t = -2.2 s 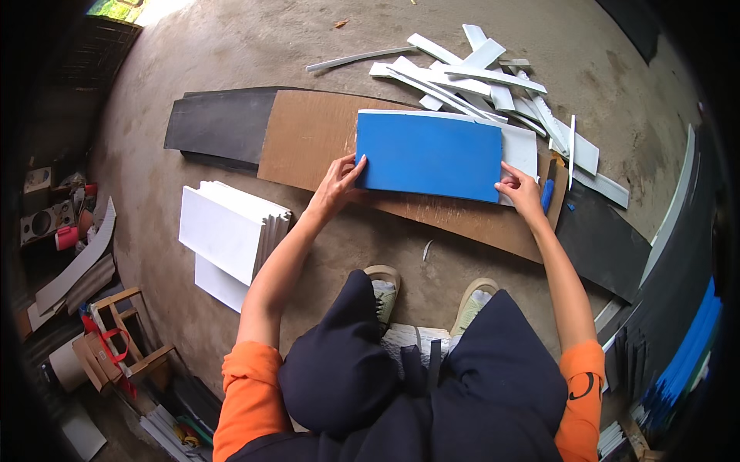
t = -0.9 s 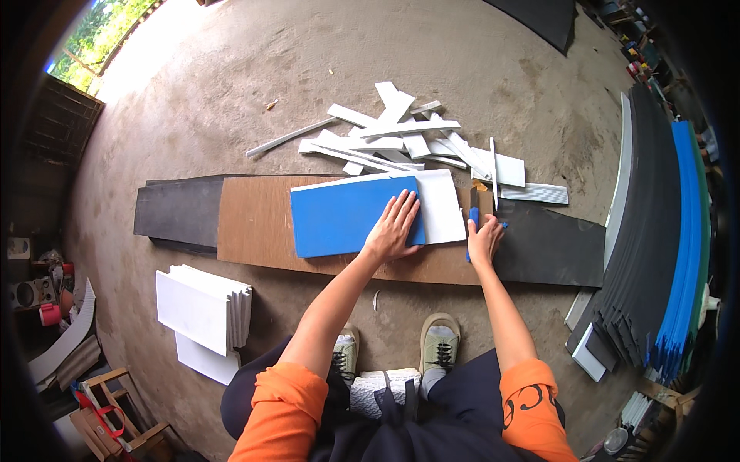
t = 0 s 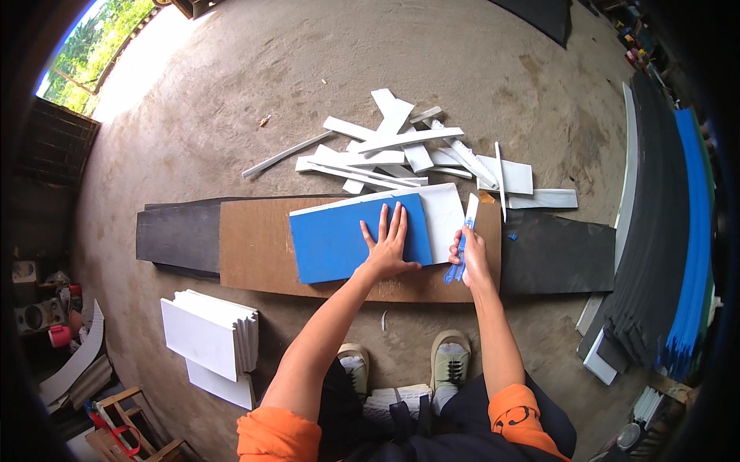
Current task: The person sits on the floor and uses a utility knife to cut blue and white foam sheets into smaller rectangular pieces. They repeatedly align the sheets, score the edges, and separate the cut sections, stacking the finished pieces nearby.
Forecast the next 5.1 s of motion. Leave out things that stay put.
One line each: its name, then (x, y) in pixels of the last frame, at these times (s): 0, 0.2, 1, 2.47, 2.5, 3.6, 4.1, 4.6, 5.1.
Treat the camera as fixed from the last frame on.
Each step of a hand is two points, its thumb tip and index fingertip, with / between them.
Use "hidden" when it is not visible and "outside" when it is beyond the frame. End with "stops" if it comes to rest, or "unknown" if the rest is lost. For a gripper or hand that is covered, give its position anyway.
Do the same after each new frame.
blue foam rectangle: (358, 239) (358, 237) (359, 236) hidden hidden (367, 233) (369, 239) stops
blue utility knife: (462, 239) (452, 233) (431, 212) (431, 219) (432, 223) (427, 210) (445, 284) (451, 243) (441, 233)
right hand: (465, 226)/(458, 237) (450, 224)/(446, 238) (425, 209)/(433, 208) (426, 221)/(433, 223) (427, 225)/(434, 228) (421, 207)/(428, 211) (442, 288)/(449, 289) (446, 243)/(449, 246) (435, 236)/(442, 237)

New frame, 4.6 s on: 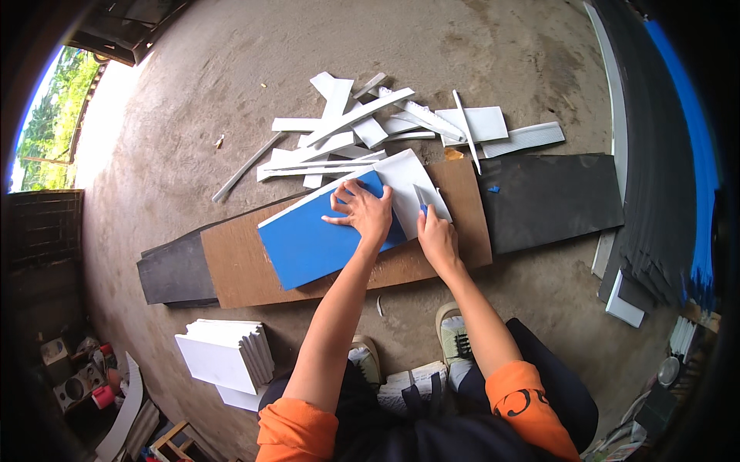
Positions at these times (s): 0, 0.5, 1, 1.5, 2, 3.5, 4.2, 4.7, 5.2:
blue foam rectangle: (330, 231) (329, 229) (330, 230) (328, 230) (330, 230) (331, 229) (215, 258) stops
white foam sheet: (405, 188) (405, 188) (405, 188) (405, 188) (405, 188) (405, 188) (342, 227) stops
blue utility knife: (425, 213) (410, 205) (391, 187) (398, 207) (407, 208) (421, 197) (428, 210) (399, 187) (396, 187)
left hand: (386, 190)/(355, 185) (378, 184)/(364, 184) (380, 184)/(367, 183) (382, 184)/(371, 184) (381, 183)/(371, 183) (398, 197)/(370, 183) (368, 204)/(348, 167) (386, 203)/(376, 172) (387, 204)/(374, 171)
right hand: (422, 213)/(427, 215) (407, 208)/(416, 207) (384, 188)/(394, 187) (395, 208)/(402, 209) (404, 213)/(415, 212) (417, 199)/(428, 198) (422, 205)/(427, 198) (393, 189)/(400, 178) (389, 187)/(397, 180)

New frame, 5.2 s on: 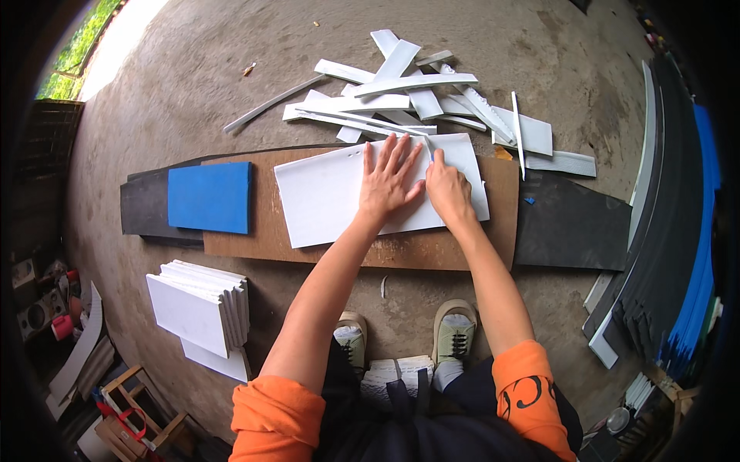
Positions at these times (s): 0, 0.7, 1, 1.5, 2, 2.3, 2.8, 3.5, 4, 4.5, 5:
white foam sheet: (375, 193) (376, 193) (376, 193) (377, 193) (378, 193) (379, 193) (384, 192) (385, 204) (385, 204) (382, 191) (386, 193)
blue utility knife: (437, 169) (440, 178) (443, 182) (446, 208) (447, 238) (449, 248) (458, 268) (664, 233) (592, 237) (480, 186) (473, 164)
right hand: (430, 167)/(439, 161) (431, 178)/(442, 170) (436, 178)/(444, 175) (441, 203)/(447, 200) (442, 233)/(449, 226) (444, 243)/(450, 240) (451, 270)/(459, 268) (668, 243)/(628, 251) (595, 237)/(577, 253) (470, 191)/(476, 194) (474, 176)/(479, 177)

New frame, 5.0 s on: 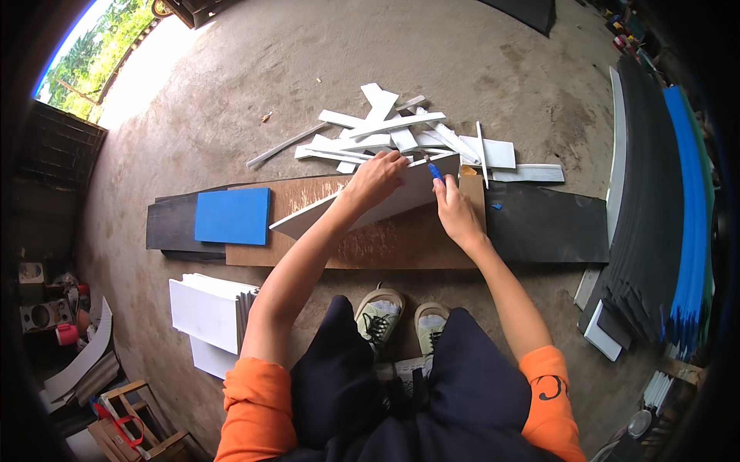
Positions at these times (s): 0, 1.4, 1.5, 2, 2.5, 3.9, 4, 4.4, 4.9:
blue utility knife: (436, 176) (431, 184) (429, 185) (430, 185) (432, 191) (456, 201) (457, 194) (429, 192) (427, 191)
left hand: (403, 182)/(405, 165) (418, 177)/(406, 173) (420, 178)/(407, 174) (416, 175)/(403, 171) (418, 177)/(407, 172) (407, 178)/(404, 165) (407, 177)/(403, 164) (411, 180)/(406, 166) (412, 187)/(405, 177)
right hand: (436, 183)/(443, 186) (431, 191)/(441, 200) (429, 191)/(440, 199) (429, 193)/(440, 202) (433, 198)/(443, 207) (453, 214)/(452, 203) (455, 211)/(457, 206) (428, 203)/(438, 200) (425, 200)/(437, 205)

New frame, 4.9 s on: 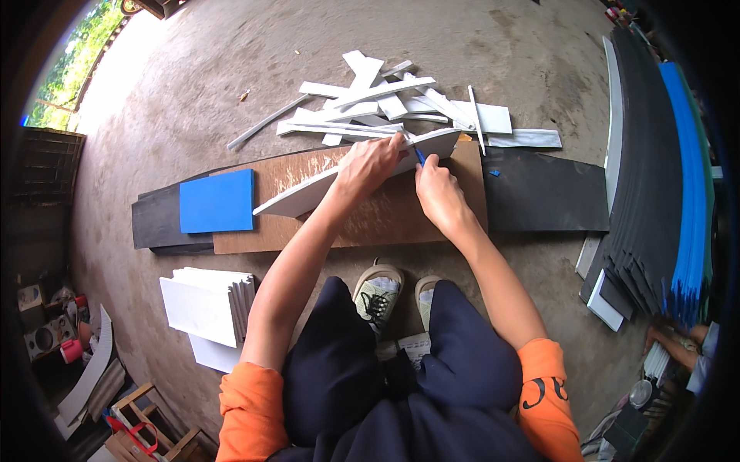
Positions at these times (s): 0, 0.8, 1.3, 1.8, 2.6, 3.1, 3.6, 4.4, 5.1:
white foam sheet: (363, 174) (362, 174) (354, 178) (361, 171) (361, 174) (360, 177) (359, 175) (378, 146) (372, 183)
blue utility knife: (421, 158) (429, 177) (423, 174) (420, 163) (423, 181) (418, 171) (417, 177) (500, 214) (573, 166)
left hand: (404, 155)/(395, 145) (401, 155)/(395, 143) (405, 154)/(396, 144) (414, 144)/(405, 135) (414, 152)/(404, 142) (416, 151)/(407, 141) (414, 151)/(406, 140) (400, 126)/(389, 117) (334, 157)/(331, 140)
right hand: (420, 168)/(432, 173) (426, 185)/(438, 189) (426, 184)/(433, 183) (427, 175)/(431, 175) (421, 185)/(429, 187) (415, 179)/(424, 181) (417, 185)/(425, 189) (483, 207)/(491, 210) (513, 94)/(532, 105)

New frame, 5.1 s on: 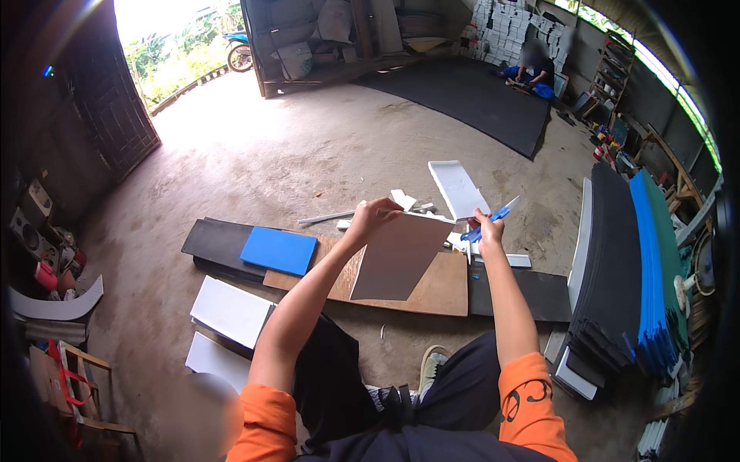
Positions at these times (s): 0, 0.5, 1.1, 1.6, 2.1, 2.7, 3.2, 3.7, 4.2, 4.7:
blue foam rectangle: (279, 251) (279, 251) (279, 251) (279, 251) (279, 251) (282, 247) (347, 253) (371, 276) stops
white foam sheet: (399, 254) (388, 256) (384, 232) (368, 263) (361, 268) (362, 245) stops
blue utility knife: (491, 219) (474, 223) (457, 215) (439, 269) (424, 272) stops
white textured foam offcut: (458, 189) (444, 228) stops
left hand: (399, 212)/(398, 207) (371, 209)/(368, 203) (326, 199)/(315, 202) (329, 260)/(319, 249) (297, 272)/(282, 270) (290, 270)/(275, 270) (296, 260)/(304, 262) (329, 281)/(318, 276) (328, 288)/(322, 274) (332, 303)/(326, 272)
right hand: (476, 206)/(487, 212) (458, 214)/(465, 218) (445, 208)/(454, 210) (433, 275)/(440, 274) (387, 251)/(391, 240) (312, 247)/(316, 239) (411, 246)/(408, 244) (415, 283)/(422, 271) (410, 285)/(418, 274) (411, 285)/(416, 275)

